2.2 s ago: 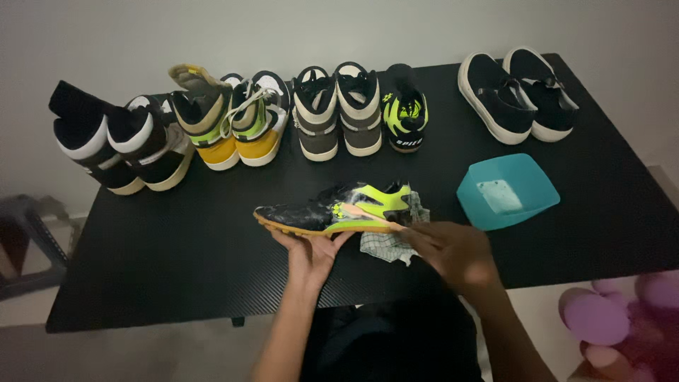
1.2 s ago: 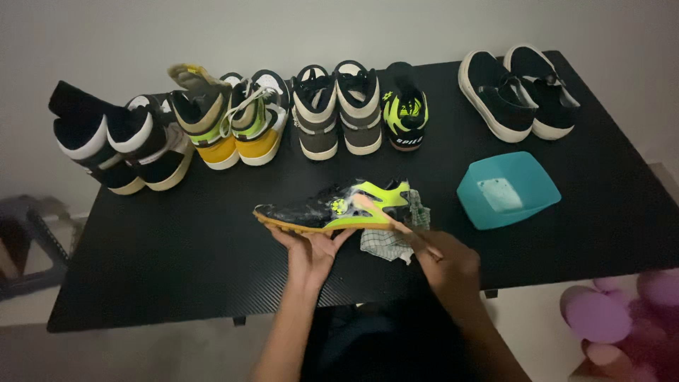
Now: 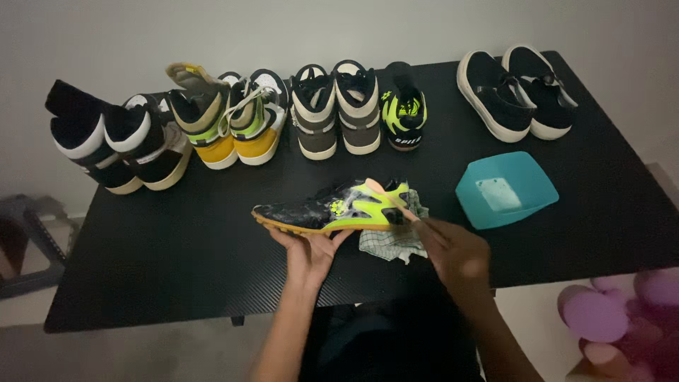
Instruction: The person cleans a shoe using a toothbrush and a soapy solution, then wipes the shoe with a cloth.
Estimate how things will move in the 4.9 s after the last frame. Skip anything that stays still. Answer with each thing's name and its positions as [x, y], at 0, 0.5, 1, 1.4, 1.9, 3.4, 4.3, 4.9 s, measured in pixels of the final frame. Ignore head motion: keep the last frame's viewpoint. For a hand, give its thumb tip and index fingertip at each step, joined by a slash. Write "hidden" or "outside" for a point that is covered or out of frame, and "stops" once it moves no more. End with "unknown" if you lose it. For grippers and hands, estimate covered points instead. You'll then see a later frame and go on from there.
peach toothbrush: [405, 212] [405, 226] [386, 234] [377, 230] [367, 238] [398, 231] [407, 225] [412, 222]
right hand: [417, 233]/[422, 237] [426, 246]/[426, 241] [403, 262]/[404, 265] [386, 254]/[390, 239] [377, 261]/[381, 250] [406, 251]/[412, 242] [417, 244]/[413, 253] [422, 245]/[421, 241]

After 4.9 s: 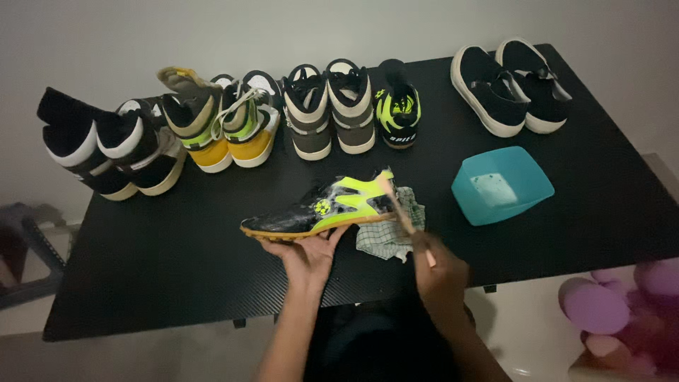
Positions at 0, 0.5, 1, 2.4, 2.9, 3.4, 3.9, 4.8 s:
peach toothbrush: [406, 221] [411, 216] [409, 215] [404, 210] [417, 220] [418, 223] [416, 242] [424, 244]
left hand: [257, 237]/[298, 204] [257, 238]/[302, 200] [258, 237]/[301, 202] [277, 221]/[304, 211] [276, 218]/[304, 208] [282, 218]/[306, 209] [280, 223]/[303, 206] [263, 235]/[301, 208]
right hand: [417, 244]/[417, 239] [427, 244]/[427, 234] [420, 237]/[415, 229] [417, 222]/[410, 231] [428, 225]/[422, 232] [433, 235]/[426, 233] [426, 256]/[425, 249] [441, 261]/[437, 252]

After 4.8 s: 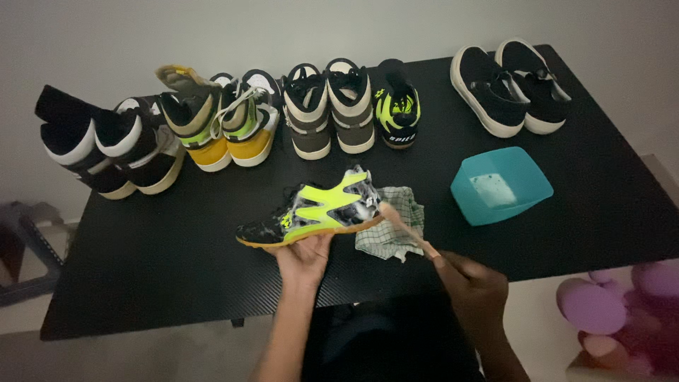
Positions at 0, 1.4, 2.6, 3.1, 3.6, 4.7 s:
peach toothbrush: [423, 244] [404, 241] [405, 243] [400, 243] [409, 219] [412, 230]
left hand: [262, 235]/[301, 207] [259, 238]/[304, 203] [278, 224]/[299, 206] stops
right hand: [441, 261]/[436, 252] [421, 261]/[422, 253] [421, 253]/[403, 257] [417, 256]/[401, 263] [421, 235]/[408, 243] [438, 247]/[423, 253]

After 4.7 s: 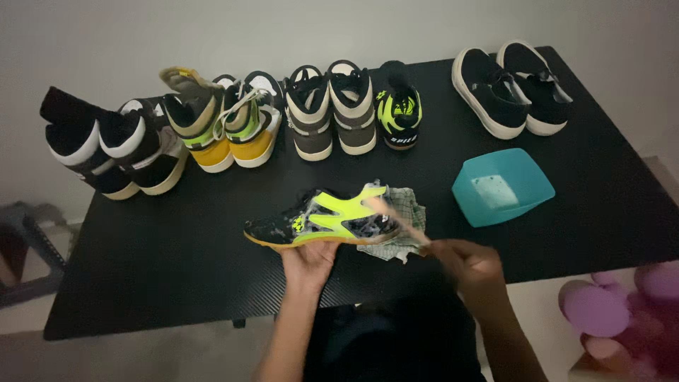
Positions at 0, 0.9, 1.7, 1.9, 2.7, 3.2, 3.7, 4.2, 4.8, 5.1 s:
black and neon yellow soccer shoe: [321, 219] [319, 213] [321, 207] [318, 206] [323, 212] [334, 232] [348, 239] [350, 228] [326, 218] [331, 225]
peach toothbrush: [413, 231] [405, 246] [410, 245] [518, 197] [516, 194] [527, 189] stops
white checkered cloth: [398, 230] [398, 230] [398, 230] [398, 230] [398, 230] [398, 230] [398, 230] [398, 230] [398, 230] [380, 227]
left hand: [279, 224]/[310, 204] [277, 230]/[309, 209] [260, 237]/[306, 205] [251, 239]/[299, 203] [264, 241]/[288, 199] [286, 247]/[310, 229] [339, 297]/[326, 234] [339, 224]/[339, 195] [293, 197]/[313, 204] [301, 203]/[311, 216]
right hand: [438, 249]/[423, 254] [423, 265]/[416, 263] [426, 274]/[424, 257] [537, 222]/[535, 216] [519, 187]/[521, 189] [376, 185]/[378, 183] [365, 189]/[391, 204] [331, 201]/[359, 202] [410, 210]/[424, 208] [382, 224]/[408, 205]

